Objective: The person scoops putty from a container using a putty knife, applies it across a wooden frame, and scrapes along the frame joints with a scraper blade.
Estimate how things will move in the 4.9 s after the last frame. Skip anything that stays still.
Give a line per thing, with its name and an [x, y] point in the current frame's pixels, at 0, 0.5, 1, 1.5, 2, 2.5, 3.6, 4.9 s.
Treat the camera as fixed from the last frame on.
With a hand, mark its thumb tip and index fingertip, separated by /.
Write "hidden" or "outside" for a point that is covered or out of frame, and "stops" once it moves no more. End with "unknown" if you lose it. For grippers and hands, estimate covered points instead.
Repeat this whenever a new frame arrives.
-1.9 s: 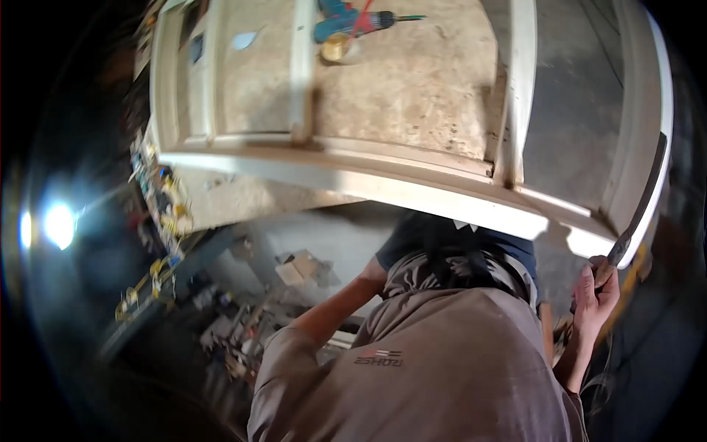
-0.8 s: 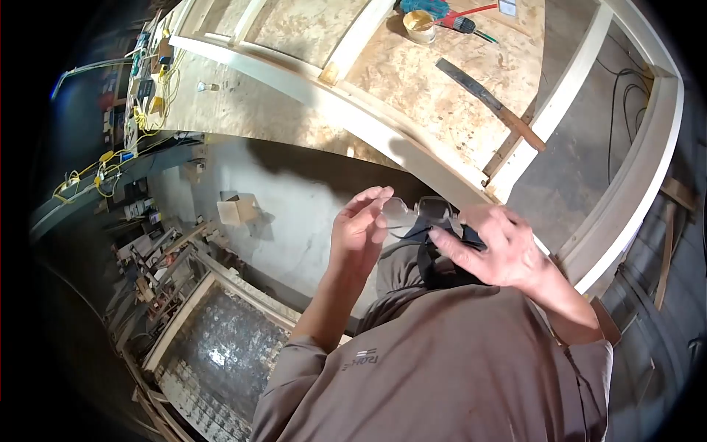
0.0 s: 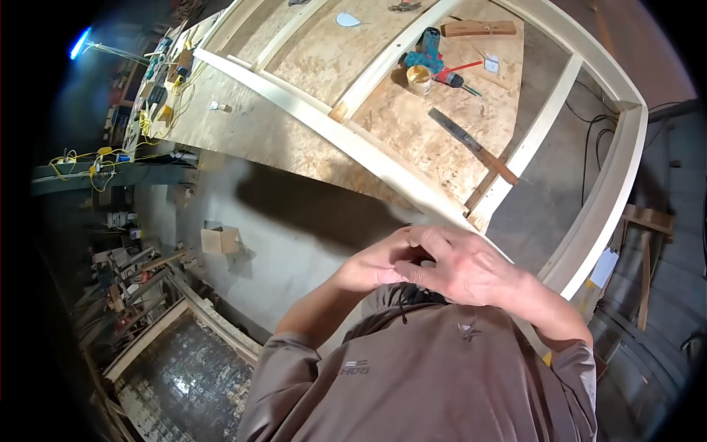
putty cup with red stick: [420, 80] [420, 80] [420, 80] [420, 80] [420, 80] [420, 80] [284, 67] [144, 132]
thin-framed eyeglasses: [420, 263] [441, 273] [471, 293] [460, 244] [363, 260] hidden hidden hidden
left hand: [418, 269]/[442, 242] [442, 287]/[467, 249] [470, 222]/[496, 269] [438, 253]/[439, 235] [300, 257]/[305, 253] [147, 273]/[134, 271] [82, 180]/[82, 172] [80, 190]/[79, 192]
right hand: [420, 274]/[412, 257] [449, 286]/[448, 281] [481, 290]/[456, 293] [526, 233]/[529, 230] [448, 247]/[453, 240] [649, 295]/[621, 254] [276, 82]/[285, 48] [143, 140]/[145, 127]

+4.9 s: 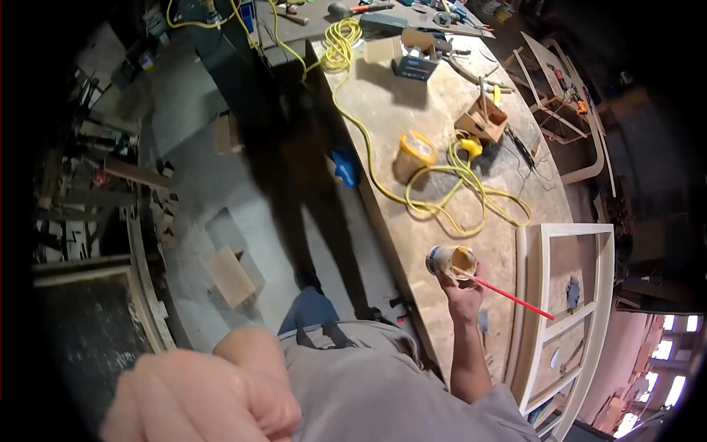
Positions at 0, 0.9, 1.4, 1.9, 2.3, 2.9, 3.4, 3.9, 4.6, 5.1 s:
putty cup with red stick: [453, 263] [377, 32] outside [312, 2] outside outside hidden hidden hidden hidden
dark gray rag: hidden outside [433, 20] [431, 35] [444, 36] outside outside hidden hidden hidden
right hand: [436, 274]/[460, 254] [367, 51]/[381, 33] [441, 32]/[442, 29] [429, 50]/[440, 53] [459, 42]/[459, 41] outside outside [362, 17]/[361, 17] [395, 398]/[400, 393] outside

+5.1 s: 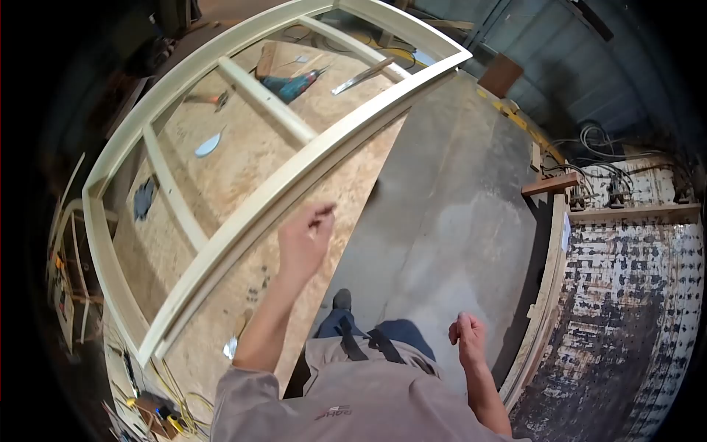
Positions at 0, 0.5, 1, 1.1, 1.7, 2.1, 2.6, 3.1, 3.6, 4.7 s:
hand saw with wooden handle: [362, 75] [373, 68] [370, 65] [380, 54] [411, 48] [400, 54] [379, 78] stops
left hand: [329, 215]/[330, 204] [367, 84]/[362, 74] [375, 64]/[370, 62] [385, 53]/[381, 50] [401, 71]/[398, 71] [520, 160]/[520, 164] [508, 160]/[506, 164] [513, 170]/[511, 174] [525, 174]/[523, 178] [475, 80]/[460, 78]
right hand: [460, 313]/[457, 331] [505, 166]/[503, 166] [467, 46]/[462, 43] [450, 33]/[444, 27] [424, 38]/[416, 38] [412, 43]/[402, 44] [391, 69]/[381, 69] [503, 77]/[500, 80] [524, 63]/[523, 72] [480, 62]/[476, 64]

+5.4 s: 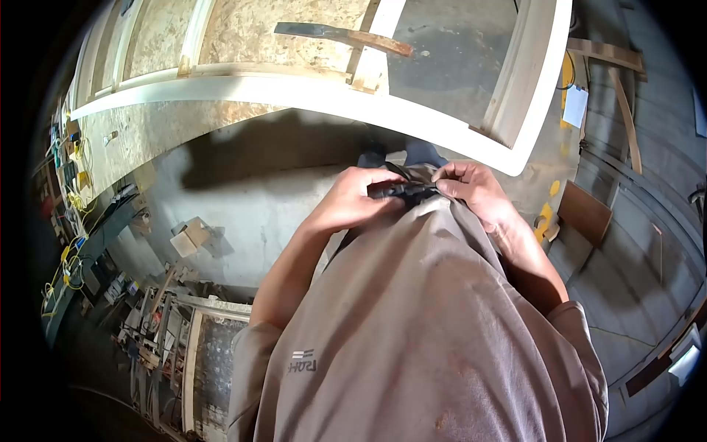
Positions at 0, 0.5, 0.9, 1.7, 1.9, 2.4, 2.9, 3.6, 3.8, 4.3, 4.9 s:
left hand: [397, 205]/[404, 183] [392, 198]/[402, 189] [400, 201]/[405, 181] [363, 229]/[378, 182] [351, 225]/[362, 184] [320, 181]/[324, 173] [319, 203]/[319, 193] [353, 219]/[348, 212] [353, 218]/[348, 213] [350, 212]/[338, 203] [350, 216]/[328, 206]
right hand: [437, 186]/[432, 183] [431, 184]/[429, 182] [428, 193]/[420, 183] [434, 182]/[419, 162] [425, 191]/[411, 171] [380, 224]/[384, 190] [361, 225]/[358, 201] [352, 192]/[367, 206] [351, 187]/[366, 202] [347, 197]/[350, 192] [352, 202]/[349, 198]

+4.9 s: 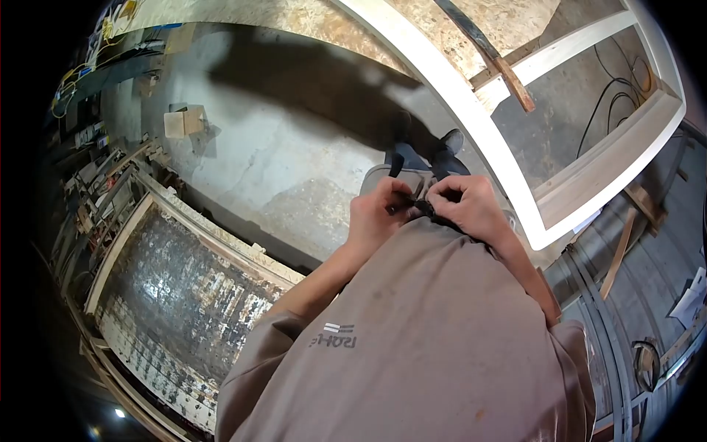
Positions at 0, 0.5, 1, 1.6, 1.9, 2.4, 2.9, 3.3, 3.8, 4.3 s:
left hand: [417, 210]/[404, 189] [415, 211]/[396, 183] [418, 217]/[407, 209] [421, 215]/[403, 178] [424, 222]/[418, 187] [430, 220]/[424, 191] [429, 216]/[423, 193] [429, 217]/[425, 193] [420, 208]/[412, 204] [415, 202]/[406, 204]
right hand: [434, 202]/[432, 197] [434, 211]/[429, 203] [443, 200]/[442, 195] [447, 177]/[442, 173] [436, 175]/[432, 173] [447, 174]/[442, 158] [446, 175]/[443, 157] [443, 172]/[448, 159] [441, 183]/[440, 160] [443, 207]/[433, 176]

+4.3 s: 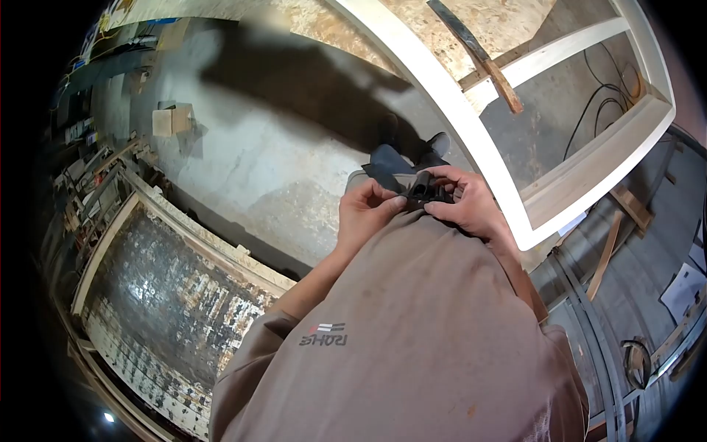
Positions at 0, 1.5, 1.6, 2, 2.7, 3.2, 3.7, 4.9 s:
hand saw with wooden handle: [479, 54] [479, 54] [481, 51] [511, 66] [536, 146] [499, 122] [490, 134] [502, 148]
left hand: [402, 200]/[393, 202] [410, 105]/[418, 78] [442, 94]/[460, 63] [461, 48]/[460, 47] [456, 95]/[463, 91] outside outside outside
right hand: [430, 205]/[420, 174] [531, 93]/[539, 92] [506, 65]/[519, 61] [530, 86]/[534, 74] [555, 160]/[553, 143] [510, 134]/[511, 102] [509, 150]/[503, 117] [537, 180]/[530, 154]

